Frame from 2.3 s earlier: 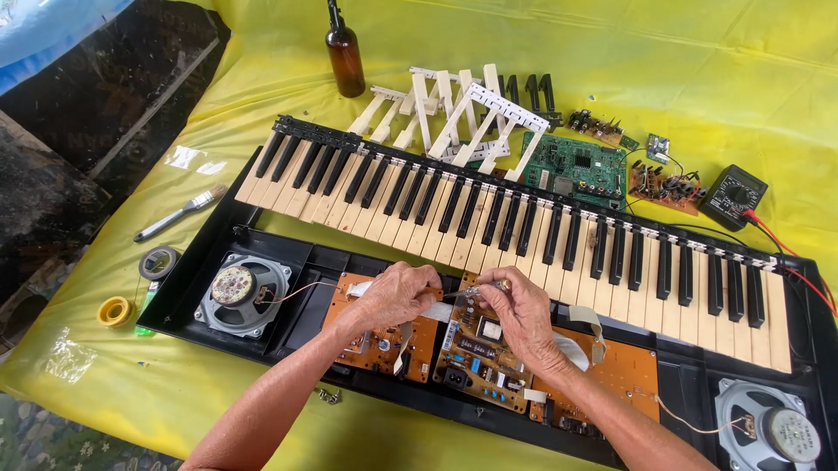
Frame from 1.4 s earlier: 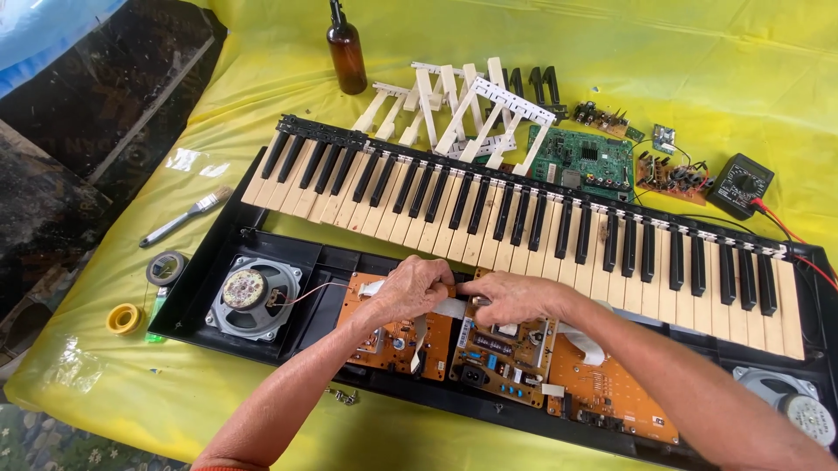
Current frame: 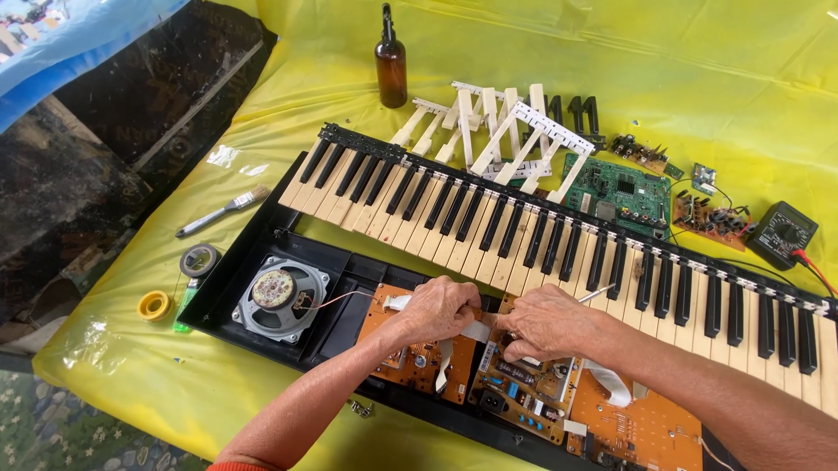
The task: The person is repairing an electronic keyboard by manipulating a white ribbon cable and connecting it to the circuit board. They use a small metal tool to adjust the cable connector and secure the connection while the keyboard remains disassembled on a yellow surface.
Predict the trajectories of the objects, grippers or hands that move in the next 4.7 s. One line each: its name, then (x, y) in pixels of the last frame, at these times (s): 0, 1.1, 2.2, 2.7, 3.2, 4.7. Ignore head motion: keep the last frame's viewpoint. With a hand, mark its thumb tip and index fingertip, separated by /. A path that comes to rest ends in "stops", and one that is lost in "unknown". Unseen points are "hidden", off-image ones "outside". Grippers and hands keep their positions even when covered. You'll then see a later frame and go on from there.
small metal screwdriver: (587, 297) (500, 336) (467, 314) (461, 328) (457, 389) (457, 392)
white ribbon cable: (458, 326) (457, 327) (421, 310) (420, 314) (430, 318) (430, 318)
square orange circuit board: (419, 344) (413, 347) (404, 343) (402, 347) (404, 346) (411, 348)
left hand: (465, 312)/(474, 309) (465, 323)/(459, 321) (343, 357)/(344, 340) (337, 359)/(341, 348) (346, 368)/(339, 352) (345, 331)/(345, 324)
right hand: (498, 356)/(520, 332) (488, 336)/(496, 336) (446, 311)/(453, 320) (445, 335)/(449, 326) (451, 396)/(465, 381) (461, 390)/(465, 387)

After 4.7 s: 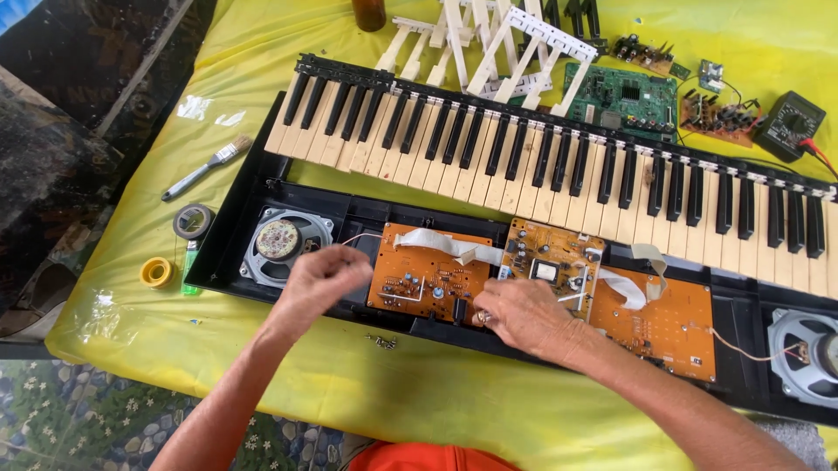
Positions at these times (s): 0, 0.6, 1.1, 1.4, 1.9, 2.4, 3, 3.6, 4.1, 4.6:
small metal screwdriver: (483, 317) (454, 281) (534, 214) (551, 208) (554, 227) (541, 229) (514, 234) (537, 228) stops
white ribbon cable: (452, 246) (452, 246) (452, 246) (452, 246) (452, 246) (452, 246) (483, 253) stops
left hand: (371, 269)/(367, 263) (386, 225)/(445, 226) (472, 206)/(499, 210) (492, 215)/(499, 217) (526, 226)/(523, 228) (515, 239)/(512, 239) (482, 256)/(486, 243) (488, 259)/(486, 244) stops
right hand: (487, 315)/(491, 311) (447, 275)/(445, 268) (496, 216)/(497, 209) (501, 220)/(511, 212) (542, 226)/(535, 223) (531, 235)/(524, 231) (513, 238)/(515, 240) stops

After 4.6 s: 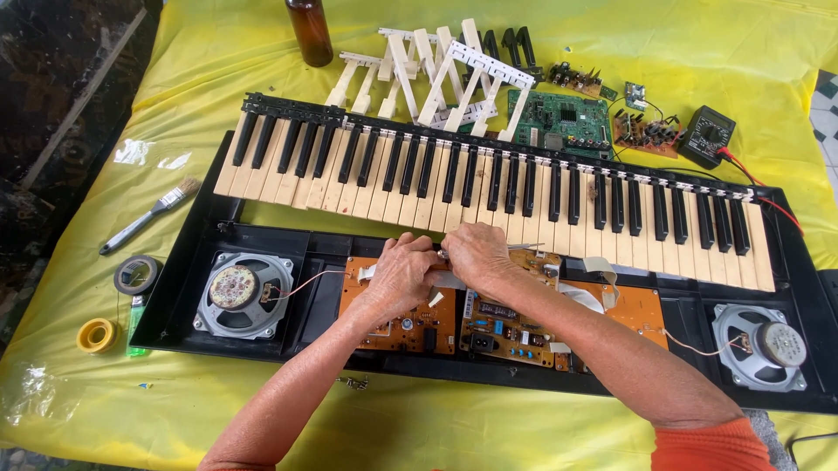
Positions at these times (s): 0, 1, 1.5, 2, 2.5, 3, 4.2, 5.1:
small metal screwdriver: (484, 250) (471, 252) (480, 244) (481, 250) (483, 254) (486, 252) (503, 261) (495, 267)
left hand: (438, 278)/(436, 270) (437, 278)/(430, 269) (434, 281)/(431, 268) (435, 277)/(433, 267) (434, 278)/(438, 267) (437, 279)/(435, 268) (450, 265)/(454, 270) (450, 263)/(453, 267)
right hand: (462, 258)/(461, 257) (461, 266)/(457, 264) (462, 262)/(455, 258) (461, 263)/(459, 260) (458, 261)/(457, 261) (467, 267)/(463, 262) (488, 264)/(484, 254) (480, 267)/(476, 257)

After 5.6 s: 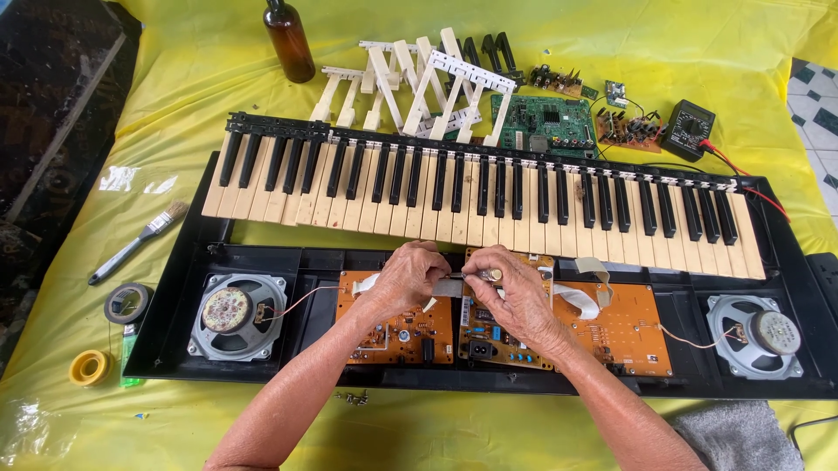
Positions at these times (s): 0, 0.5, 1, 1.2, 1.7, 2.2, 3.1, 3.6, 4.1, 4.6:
small metal screwdriver: (484, 275) (467, 275) hidden hidden hidden hidden hidden hidden (470, 239) (484, 250)
right hand: (467, 275)/(466, 267) (468, 273)/(467, 270) (470, 288)/(460, 281) (464, 280)/(465, 273) (447, 282)/(443, 274) (437, 270)/(437, 266) (438, 247)/(442, 253) (439, 242)/(453, 240) (452, 245)/(465, 235) (476, 248)/(485, 241)

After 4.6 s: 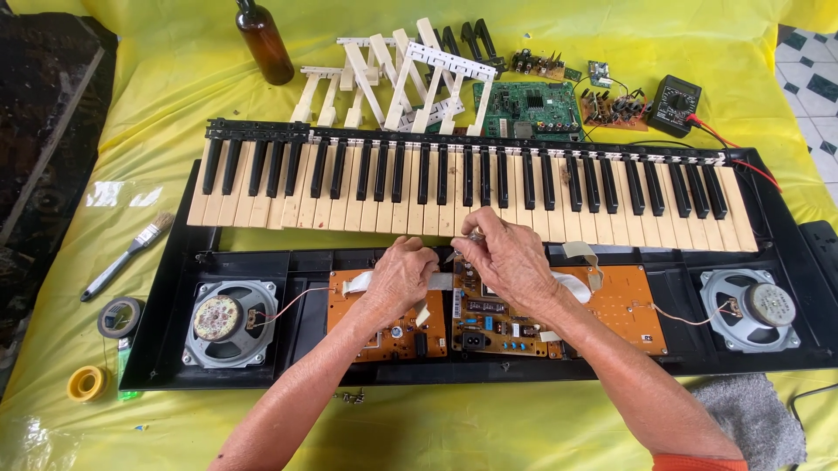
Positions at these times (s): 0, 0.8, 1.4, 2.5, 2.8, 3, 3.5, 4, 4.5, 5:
white ribbon cable: (433, 280) (434, 279) (437, 278) (370, 280) (371, 279) (369, 279) (368, 280) (368, 282) (372, 281) (433, 281)

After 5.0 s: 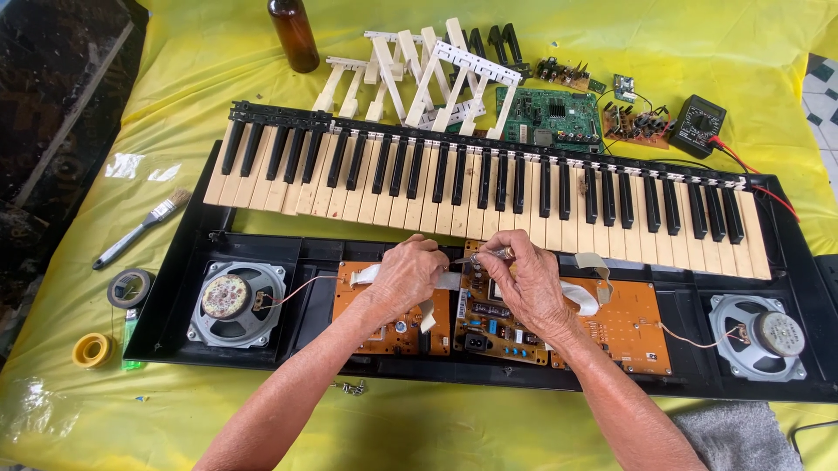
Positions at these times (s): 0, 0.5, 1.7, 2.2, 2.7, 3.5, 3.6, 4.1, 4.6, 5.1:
small metal screwdriver: (487, 256) (485, 262) (481, 267) (470, 268) (459, 270) (461, 271) (462, 271) (464, 271) (468, 276) (472, 276)
right hand: (481, 254)/(489, 246) (477, 260)/(482, 252) (473, 263)/(477, 254) (470, 268)/(469, 261) (468, 265)/(466, 258) (469, 269)/(469, 270) (471, 271)/(470, 271) (478, 276)/(470, 273) (482, 285)/(473, 278) (485, 283)/(481, 279)

